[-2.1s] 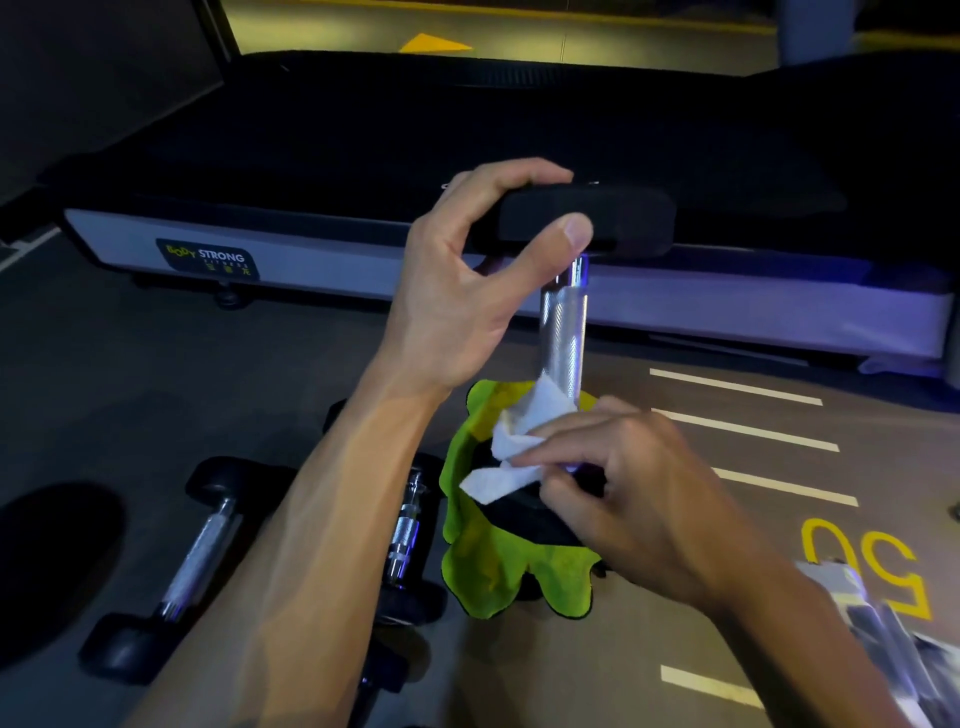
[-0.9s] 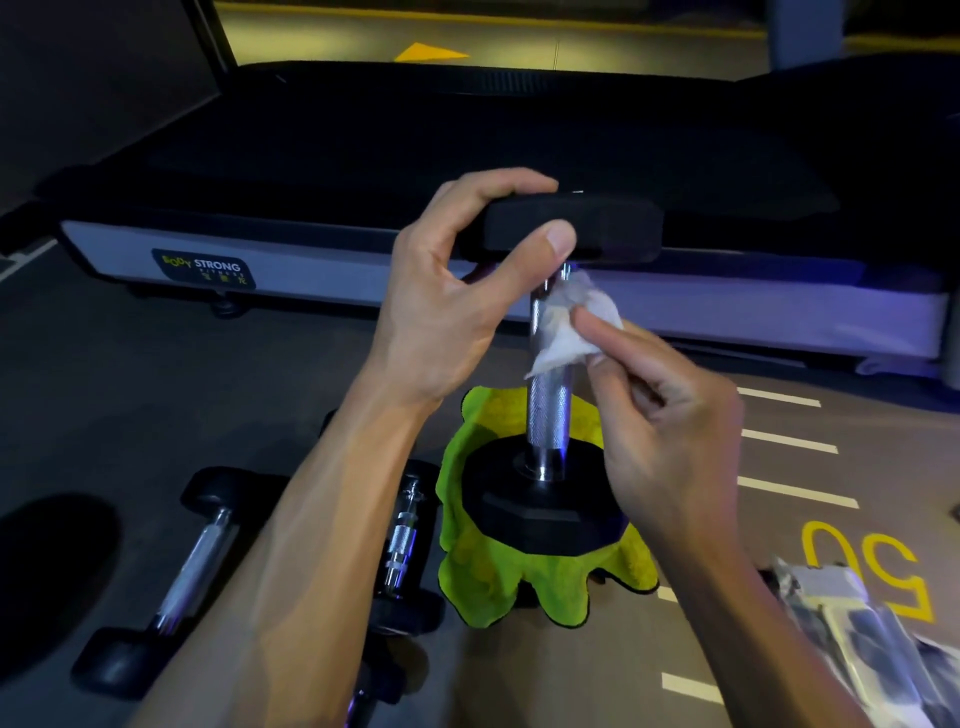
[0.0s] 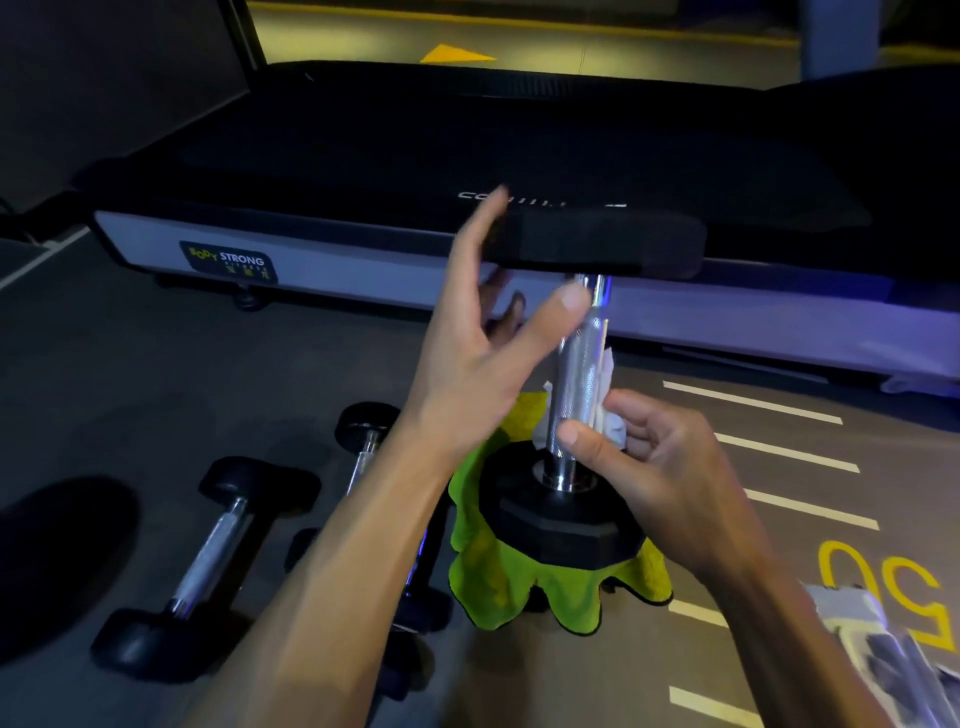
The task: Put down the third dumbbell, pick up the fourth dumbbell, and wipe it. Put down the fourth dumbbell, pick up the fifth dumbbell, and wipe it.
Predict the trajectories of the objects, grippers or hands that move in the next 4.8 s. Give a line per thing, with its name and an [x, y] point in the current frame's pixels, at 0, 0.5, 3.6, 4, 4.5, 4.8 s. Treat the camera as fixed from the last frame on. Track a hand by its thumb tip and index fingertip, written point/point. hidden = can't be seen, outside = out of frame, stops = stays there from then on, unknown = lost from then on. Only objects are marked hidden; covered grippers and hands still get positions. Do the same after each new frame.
black faceted dumbbell with chrome handle: [578, 378] [520, 369] outside outside hidden hidden
black round dumbbell with knurled handle: [211, 558] [211, 558] [222, 567] [226, 462] [528, 355] [561, 383]
white wet wipe: [603, 398] [555, 404] [364, 602] [382, 552] [671, 469] [678, 487]
left hand: [581, 304]/[518, 209] [525, 356]/[534, 365] [259, 515]/[251, 534] [254, 418]/[250, 447] [550, 260]/[556, 285] [587, 289]/[558, 298]
right hand: [568, 436]/[557, 410] [553, 422]/[533, 423] [374, 595]/[397, 626] [385, 543]/[401, 576] [703, 480]/[673, 469] [703, 487]/[682, 486]

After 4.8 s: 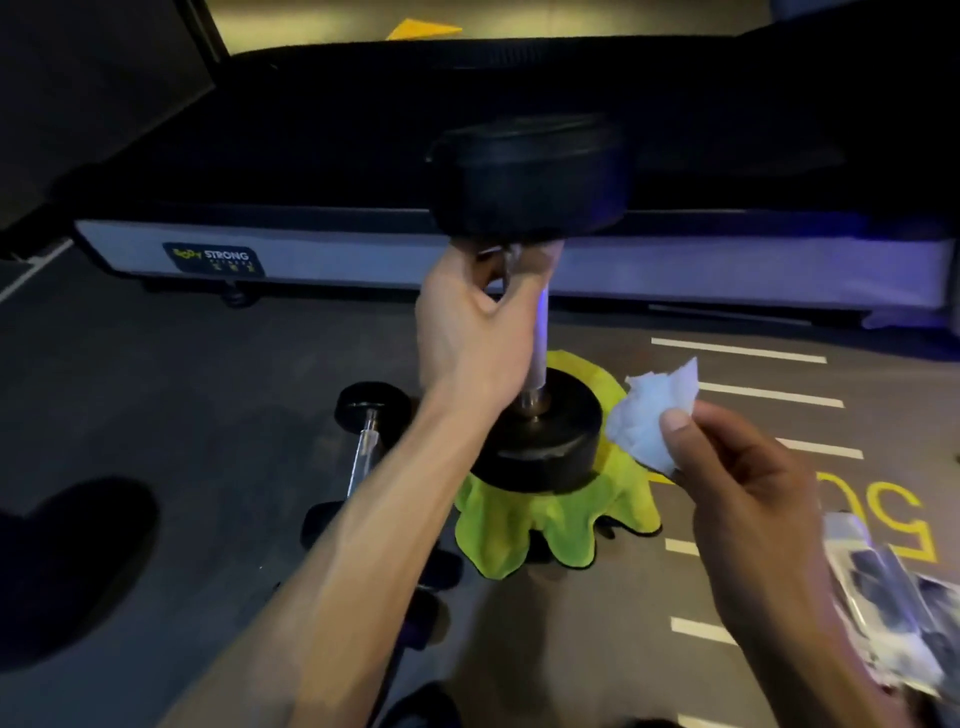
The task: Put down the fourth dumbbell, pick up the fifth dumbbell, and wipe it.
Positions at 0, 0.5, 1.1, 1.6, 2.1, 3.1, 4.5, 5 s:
black round dumbbell with knurled handle: [530, 323] [520, 314] [518, 310] [516, 302] [520, 298] [511, 294] stops
white wet wipe: [651, 416] [547, 384] [519, 386] [510, 367] [524, 369] [526, 338] [530, 269] [530, 235]
left hand: [552, 238]/[529, 253] [538, 242]/[516, 242] [534, 243]/[511, 242] [497, 244]/[425, 192] [521, 230]/[493, 107] [509, 220]/[473, 112] [458, 150]/[477, 109] [452, 150]/[471, 111]
right hand: [674, 413]/[654, 413] [562, 403]/[548, 388] [518, 394]/[508, 385] [520, 379]/[506, 367] [529, 380]/[517, 368] [552, 352]/[531, 346] [556, 322]/[519, 277] [555, 308]/[527, 253]

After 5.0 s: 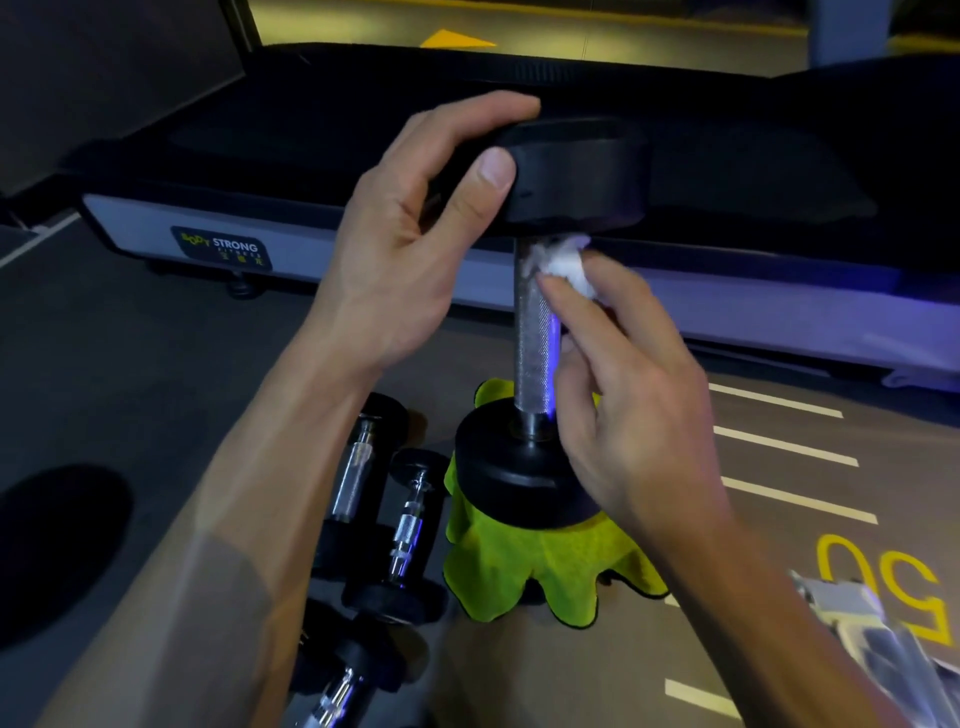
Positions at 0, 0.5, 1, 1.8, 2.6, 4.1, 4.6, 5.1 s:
black round dumbbell with knurled handle: [537, 333] [532, 322] [537, 334] [522, 337] [524, 335] [572, 346] [572, 346] [580, 342]
white wet wipe: [564, 264] [501, 362] [497, 394] [555, 407] [555, 398] [536, 351] [586, 437] [556, 443]
left hand: [491, 165]/[516, 124] [476, 165]/[498, 124] [494, 177]/[520, 127] [553, 218]/[495, 132] [539, 215]/[496, 132] [590, 255]/[559, 146] [568, 189]/[550, 147] [585, 179]/[568, 144]
right hand: [584, 347]/[558, 284] [545, 412]/[495, 378] [544, 420]/[498, 407] [575, 413]/[550, 432] [542, 402]/[537, 386] [574, 365]/[563, 316] [573, 458]/[565, 445] [537, 438]/[526, 426]

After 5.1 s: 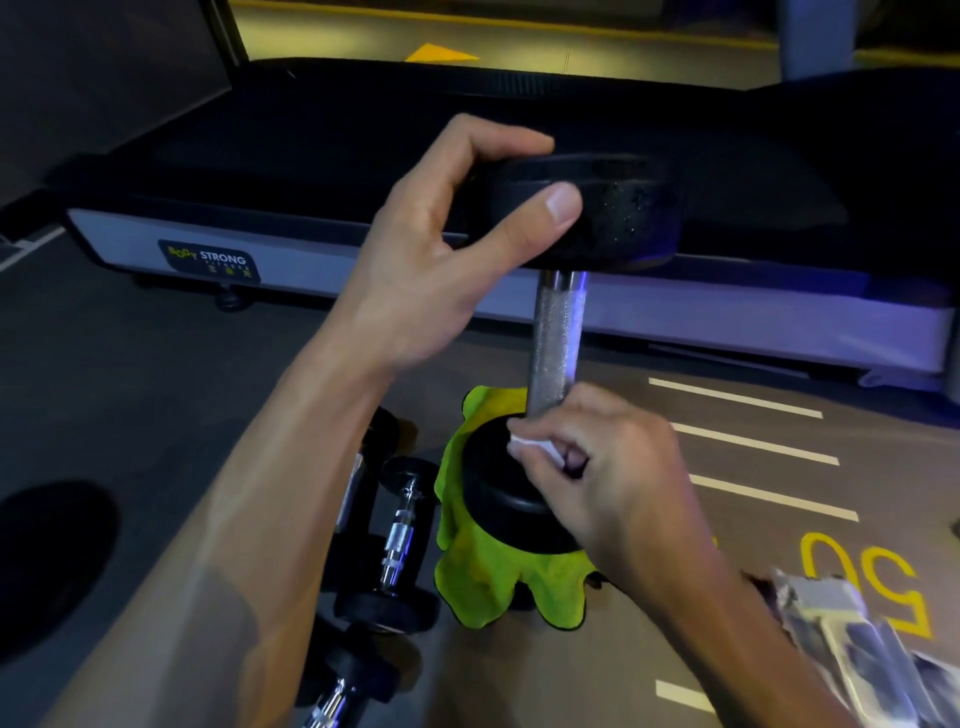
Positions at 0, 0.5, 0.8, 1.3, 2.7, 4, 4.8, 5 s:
black round dumbbell with knurled handle: [557, 350] [557, 343] [554, 351] [552, 348] [534, 342] [519, 356] [509, 356] [500, 356]
white wet wipe: [538, 447] [542, 410] [538, 312] [550, 292] [531, 366] [530, 442] [499, 437] [494, 439]
left hand: [556, 196]/[540, 163] [557, 187]/[544, 159] [564, 184]/[551, 155] [552, 192]/[542, 159] [503, 186]/[497, 157] [466, 197]/[471, 162] [437, 203]/[456, 164] [480, 228]/[443, 167]
right hand: [520, 442]/[510, 431] [547, 430]/[537, 406] [559, 334]/[546, 311] [548, 366]/[550, 293] [562, 414]/[541, 362] [527, 441]/[548, 463] [484, 426]/[510, 389] [488, 423]/[496, 400]

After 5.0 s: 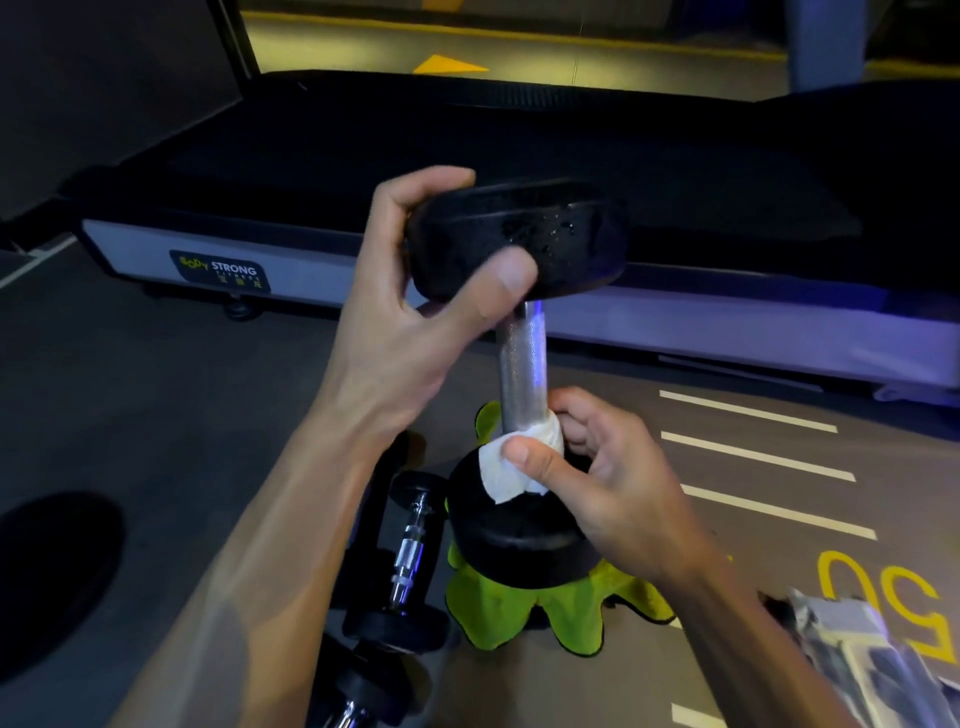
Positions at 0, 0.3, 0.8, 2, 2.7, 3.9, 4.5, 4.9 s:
black round dumbbell with knurled handle: [523, 378] [545, 393] [573, 383] [564, 383] [573, 384] [575, 391] [580, 390] [588, 385]
white wet wipe: [514, 461] [520, 469] [559, 460] [649, 428] [568, 439] [589, 359] [586, 357] [548, 433]
left hand: [511, 253]/[469, 188] [599, 319]/[516, 191] [562, 279]/[546, 192] [554, 267]/[517, 195] [572, 274]/[536, 197] [574, 268]/[539, 191] [588, 264]/[553, 190] [600, 270]/[567, 189]
right hand: [509, 445]/[516, 420] [519, 453]/[528, 429] [545, 449]/[572, 430] [619, 422]/[650, 423] [560, 451]/[561, 439] [604, 384]/[596, 340] [595, 418]/[580, 358] [585, 456]/[536, 439]

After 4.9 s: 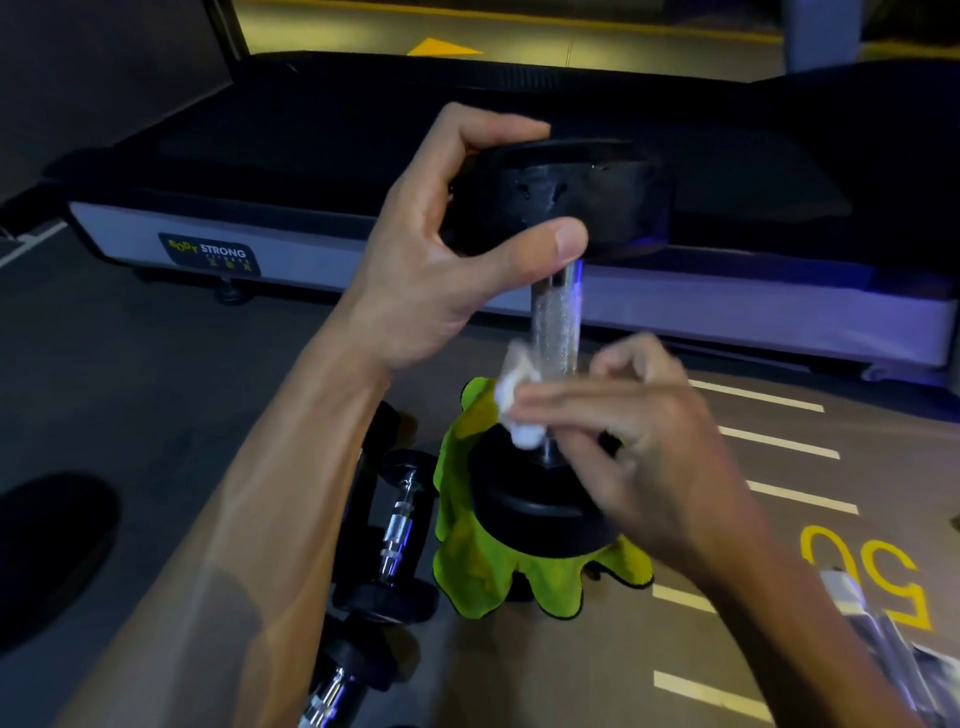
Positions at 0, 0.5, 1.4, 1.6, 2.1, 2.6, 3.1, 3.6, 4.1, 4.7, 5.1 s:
black round dumbbell with knurled handle: [555, 345] [563, 347] [540, 364] [540, 362] [582, 364] [565, 355] [573, 320] [564, 331] [562, 335] [568, 327] [566, 327]
white wet wipe: [519, 396] [539, 382] [488, 421] [489, 418] [541, 376] [603, 416] [563, 404] [532, 290] [542, 297] [604, 355] [592, 404]
left hand: [564, 228]/[533, 149] [581, 230]/[550, 153] [521, 256]/[517, 168] [589, 275]/[514, 149] [617, 299]/[570, 132] [569, 264]/[566, 146] [584, 208]/[579, 121] [577, 215]/[575, 125] [564, 214]/[562, 123] stops
right hand: [555, 418]/[508, 402] [573, 410]/[531, 403] [524, 441]/[518, 428] [520, 426]/[511, 403] [554, 407]/[553, 372] [578, 433]/[579, 398] [556, 405]/[552, 391] [563, 315]/[546, 299] [576, 301]/[574, 288] [601, 354]/[627, 358] [603, 400]/[596, 407]

